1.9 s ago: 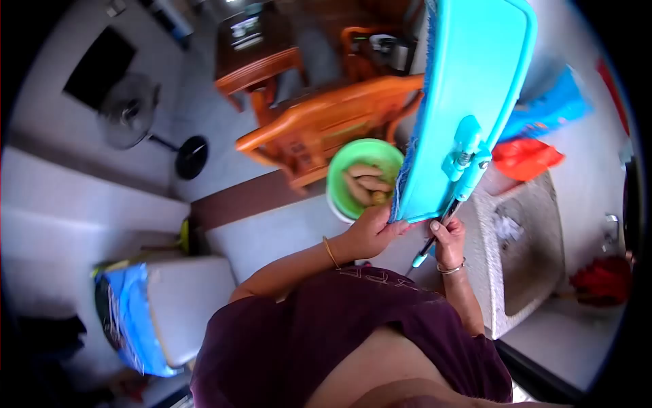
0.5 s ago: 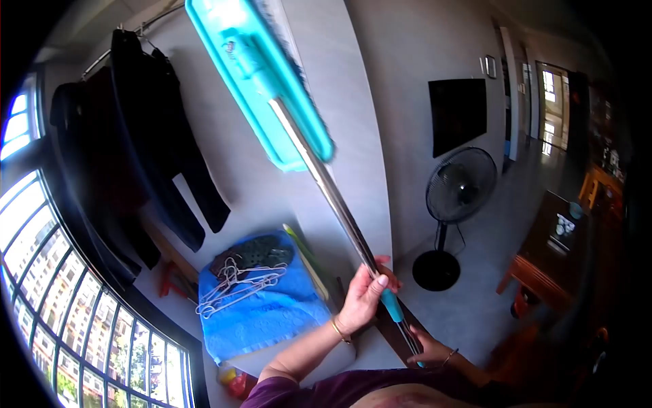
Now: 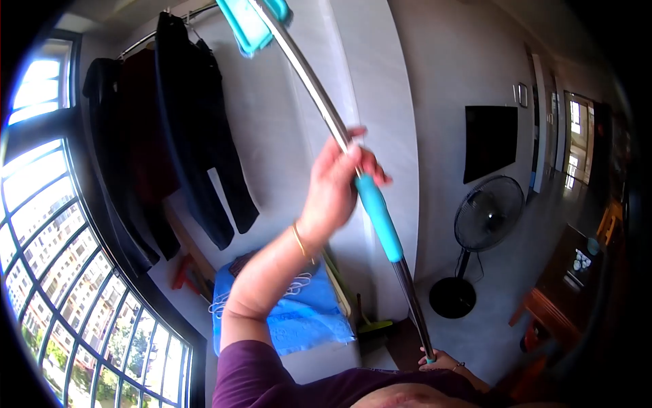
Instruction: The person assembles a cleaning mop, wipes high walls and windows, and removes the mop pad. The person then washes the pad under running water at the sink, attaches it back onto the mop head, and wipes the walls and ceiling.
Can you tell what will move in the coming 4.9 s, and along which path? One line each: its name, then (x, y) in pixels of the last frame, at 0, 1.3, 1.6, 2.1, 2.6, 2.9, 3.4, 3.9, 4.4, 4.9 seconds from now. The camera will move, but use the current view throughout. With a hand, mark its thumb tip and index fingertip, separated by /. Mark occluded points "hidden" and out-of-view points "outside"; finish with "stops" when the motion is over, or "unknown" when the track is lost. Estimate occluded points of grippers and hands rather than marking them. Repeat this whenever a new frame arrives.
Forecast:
teal flat mop with steel handle and blue pad: (351, 163) (193, 66) (257, 42) (356, 56) (364, 48) (324, 42) (369, 53) (402, 70) (438, 61) (411, 56)
left hand: (357, 145)/(367, 131) (186, 39)/(174, 32) (236, 17)/(217, 9) outside (356, 20)/(342, 12) (312, 14)/(289, 9) (363, 26)/(332, 12) (400, 23)/(387, 25) (423, 12)/(407, 5) (396, 17)/(382, 13)
right hand: (419, 368)/(419, 356) (202, 84)/(201, 81) (279, 61)/(275, 56) (378, 85)/(369, 77) (381, 70)/(375, 60) (346, 59)/(331, 65) (376, 72)/(363, 76) (403, 111)/(410, 99) (443, 103)/(446, 78) (406, 90)/(423, 68)

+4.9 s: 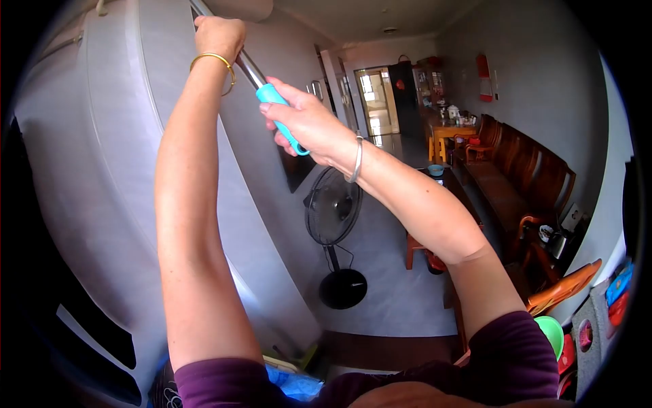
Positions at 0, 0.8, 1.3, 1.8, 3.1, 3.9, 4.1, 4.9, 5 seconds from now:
teal flat mop with steel handle and blue pad: (251, 71) (455, 39) (588, 80) hidden hidden hidden hidden hidden hidden
left hand: (230, 31)/(209, 31) outside unknown
right hand: (263, 111)/(270, 82) (505, 90)/(474, 63) (612, 133)/(592, 103) unknown

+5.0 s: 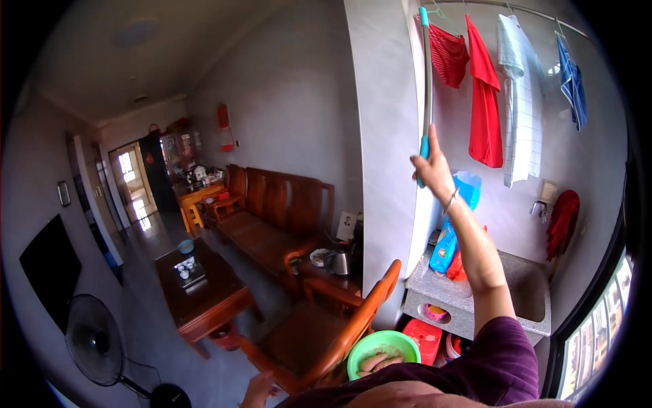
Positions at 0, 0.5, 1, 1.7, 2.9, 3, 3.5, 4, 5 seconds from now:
teal flat mop with steel handle and blue pad: (428, 76) (438, 86) (473, 76) (431, 103) (402, 175) (403, 183) (480, 124) (545, 98) (498, 44)
left hand: (276, 376)/(278, 372) (344, 318)/(346, 305) (390, 326)/(395, 315) (446, 241)/(438, 204) (409, 308)/(412, 292) (414, 299)/(414, 283) (474, 291)/(462, 245) (556, 197)/(552, 171) (413, 291)/(412, 261)
right hand: (417, 157)/(435, 125) (425, 226)/(443, 186) (476, 197)/(490, 159) (443, 362)/(436, 362) (376, 394)/(371, 388) (376, 392)/(372, 385) (424, 343)/(436, 341) (551, 253)/(539, 243) (507, 65)/(504, 69)

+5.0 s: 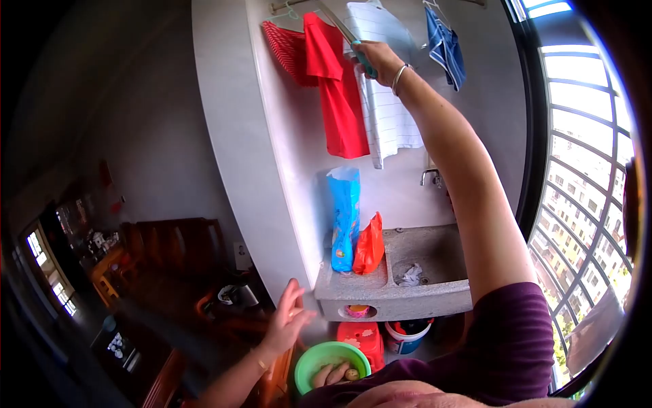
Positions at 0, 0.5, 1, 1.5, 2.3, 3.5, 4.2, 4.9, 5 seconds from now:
teal flat mop with steel handle and blue pad: (341, 28) (313, 37) hidden hidden (486, 19) (476, 16) (415, 14) (348, 20) (345, 26)
left hand: (306, 314)/(293, 285) (249, 362)/(249, 354) (260, 356)/(261, 350) (280, 347)/(280, 340) (293, 343)/(286, 331) (292, 350)/(285, 340) (294, 347)/(289, 337) stops
right hand: (352, 47)/(350, 53) (328, 56)/(331, 62) (321, 24)/(328, 26) (405, 14)/(403, 9) (494, 25)/(488, 14) (480, 15)/(468, 5) (429, 20)/(418, 12) (369, 35)/(368, 30) (362, 45)/(360, 43)

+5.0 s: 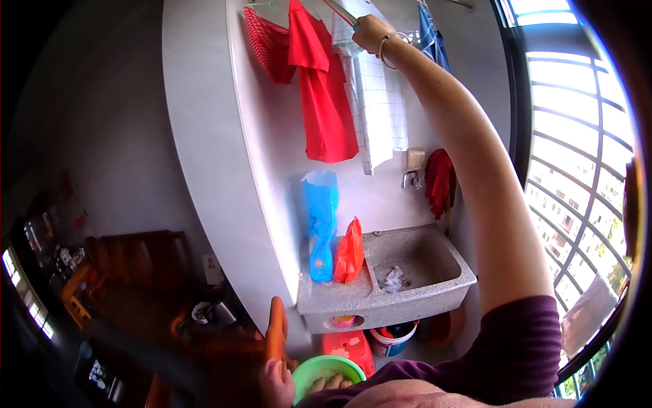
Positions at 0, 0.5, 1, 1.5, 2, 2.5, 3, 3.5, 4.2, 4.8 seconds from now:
teal flat mop with steel handle and blue pad: (342, 13) (337, 40) (328, 112) (213, 221) (220, 252) (239, 275) (295, 283) (360, 311) (457, 284) (479, 221)
left hand: (290, 373)/(281, 363) (289, 373)/(281, 364) (327, 297)/(311, 264) (278, 271)/(264, 253) (293, 331)/(291, 316) (313, 342)/(315, 332) (371, 351)/(372, 342) (421, 373)/(423, 367) (498, 339)/(499, 338) (492, 227)/(488, 228)
right hand: (360, 35)/(357, 34) (340, 77)/(347, 65) (392, 335)/(381, 324) (374, 378)/(369, 370) (341, 404)/(338, 403) (366, 398)/(363, 395) (403, 400)/(401, 397) outside outside (489, 359)/(486, 357)

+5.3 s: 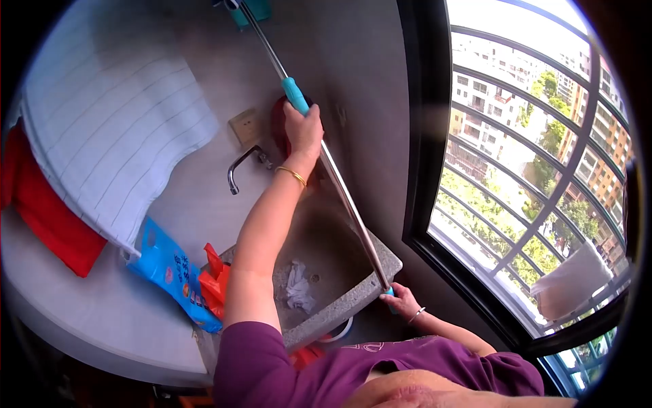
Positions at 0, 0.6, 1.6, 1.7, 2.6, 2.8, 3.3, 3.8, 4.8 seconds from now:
teal flat mop with steel handle and blue pad: (304, 112) (326, 94) (267, 136) (267, 163) (198, 172) (213, 185) (281, 232) (249, 234) (283, 233)
left hand: (317, 103)/(306, 107) (324, 67)/(309, 63) (294, 135)/(299, 119) (297, 168)/(303, 150) (127, 133)/(130, 123) (152, 154)/(154, 144) (233, 215)/(235, 201) (267, 229)/(266, 217) (310, 230)/(308, 214)
right hand: (381, 297)/(383, 293) (403, 232)/(393, 248) (412, 255)/(415, 261) (418, 263)/(422, 271) (286, 217)/(293, 215) (318, 227)/(325, 223) (392, 253)/(396, 246) (422, 245)/(427, 239) (464, 259)/(471, 252)

